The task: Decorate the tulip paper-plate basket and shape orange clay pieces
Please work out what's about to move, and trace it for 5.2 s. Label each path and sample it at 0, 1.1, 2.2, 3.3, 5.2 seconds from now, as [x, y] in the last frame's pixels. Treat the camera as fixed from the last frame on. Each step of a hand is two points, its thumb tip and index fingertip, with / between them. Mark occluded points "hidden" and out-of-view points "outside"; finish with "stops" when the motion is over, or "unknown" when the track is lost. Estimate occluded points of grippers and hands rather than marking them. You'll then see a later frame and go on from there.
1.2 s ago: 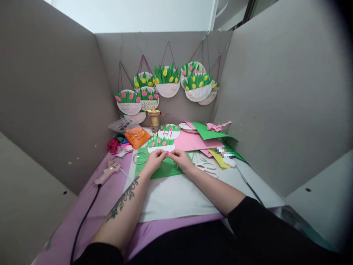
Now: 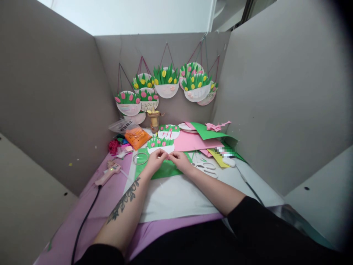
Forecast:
pink hot glue gun: [109, 172] [109, 172] [109, 172] [109, 172] [108, 149]
left hand: [167, 154]/[166, 157] [169, 153]/[168, 155] [167, 152]/[166, 157] [160, 150]/[160, 153] [109, 157]/[112, 155]
right hand: [168, 156]/[168, 160] [170, 153]/[171, 156] [171, 153]/[171, 156] [171, 153]/[174, 156] [174, 152]/[176, 155]

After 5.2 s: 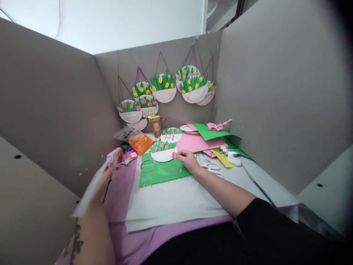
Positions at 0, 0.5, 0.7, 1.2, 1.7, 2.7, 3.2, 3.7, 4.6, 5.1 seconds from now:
pink paper tulip: [174, 155] [183, 151] [185, 152] [185, 152] [186, 151] [186, 147] [181, 148] [175, 150] [181, 148] [182, 145]
pink hot glue gun: [113, 158] [159, 155] [164, 159] [166, 161] [167, 161] [126, 169] [114, 184] stops
paper-plate basket with pink tulips: [163, 151] [163, 151] [163, 151] [163, 151] [163, 151] [163, 151] [163, 151] [161, 148] [157, 143] [161, 145]
left hand: [114, 166]/[117, 163] [157, 157]/[165, 155] [162, 164]/[171, 161] [164, 167]/[173, 165] [165, 167]/[174, 167] [130, 172]/[131, 165] [146, 161]/[146, 155] unknown
right hand: [175, 156]/[178, 158] [181, 153]/[183, 154] [183, 153]/[184, 155] [183, 155]/[183, 155] [184, 153]/[184, 153] [186, 147]/[188, 149] [181, 150]/[183, 150] [175, 153]/[176, 150] [182, 148]/[184, 150] [184, 145]/[185, 148]

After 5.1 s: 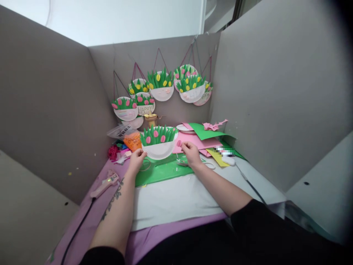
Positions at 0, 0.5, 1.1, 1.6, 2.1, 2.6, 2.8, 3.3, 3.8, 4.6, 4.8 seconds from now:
pink paper tulip: [179, 144] [180, 142] [181, 142] [182, 142] [183, 142] [183, 138] [183, 138] [184, 139] [181, 140] [179, 138] [178, 137]
paper-plate basket with pink tulips: [159, 143] [166, 149] [168, 149] [171, 150] [173, 151] [171, 147] [171, 148] [172, 149] [170, 148] [169, 147] [167, 146]
left hand: [147, 153]/[144, 155] [152, 155]/[148, 158] [154, 156]/[149, 159] [158, 158]/[152, 161] [160, 159]/[155, 162] [157, 155]/[153, 158] [158, 156]/[153, 159] [157, 156]/[153, 160] [156, 155]/[152, 158] [154, 155]/[151, 157] [153, 155]/[150, 157]
right hand: [181, 144]/[182, 147] [182, 143]/[183, 146] [183, 143]/[185, 148] [185, 144]/[186, 147] [185, 144]/[185, 147] [183, 140]/[190, 136] [182, 141]/[190, 135] [183, 142]/[189, 136] stops

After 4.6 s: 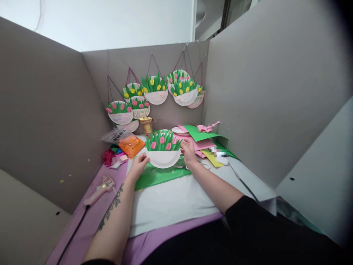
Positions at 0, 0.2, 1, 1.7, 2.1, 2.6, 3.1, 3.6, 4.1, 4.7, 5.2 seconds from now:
pink paper tulip: [174, 141] [173, 140] [173, 139] [177, 147] [177, 146] [171, 138] stops
right hand: [181, 142]/[184, 140] [181, 143]/[183, 140] [173, 150]/[172, 143] [178, 147]/[183, 138] [178, 146]/[180, 139] [174, 150]/[172, 140] [171, 154]/[171, 139] [171, 153]/[171, 143] [168, 157]/[165, 147] stops

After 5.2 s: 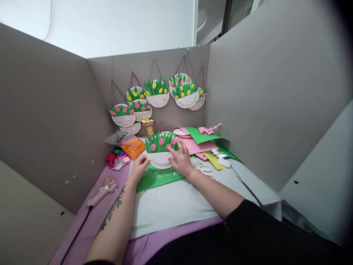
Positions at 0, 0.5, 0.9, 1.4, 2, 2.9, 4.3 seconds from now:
pink paper tulip: [173, 141] [173, 142] [171, 140] [165, 136] [169, 137] [149, 128] [159, 133]
paper-plate basket with pink tulips: [162, 151] [162, 152] [160, 150] [158, 148] [159, 148] [146, 142] [155, 145]
left hand: [150, 160]/[148, 162] [151, 160]/[147, 163] [150, 159]/[146, 162] [147, 158]/[145, 161] [151, 160]/[150, 160] [144, 156]/[144, 159] [150, 157]/[151, 160]
right hand: [170, 158]/[168, 148] [168, 160]/[167, 148] [169, 159]/[168, 148] [173, 153]/[179, 143] [173, 153]/[175, 157] [180, 161]/[179, 162] [174, 165]/[173, 164]

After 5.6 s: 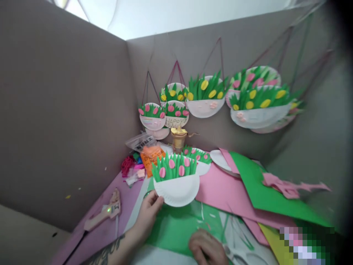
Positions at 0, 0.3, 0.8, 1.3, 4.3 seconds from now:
pink paper tulip: [187, 162] [191, 163] [161, 142] [146, 138] hidden
paper-plate basket with pink tulips: [176, 180] [176, 174] [153, 156] [144, 154] outside
white scissors: [243, 249] [243, 249] [223, 245] outside outside
left hand: [165, 196]/[165, 198] [165, 197]/[164, 197] [146, 184]/[144, 187] [139, 183]/[137, 184] unknown
right hand: [193, 248]/[190, 256] [197, 239]/[193, 246] outside/[223, 251] [182, 235]/[179, 227] outside

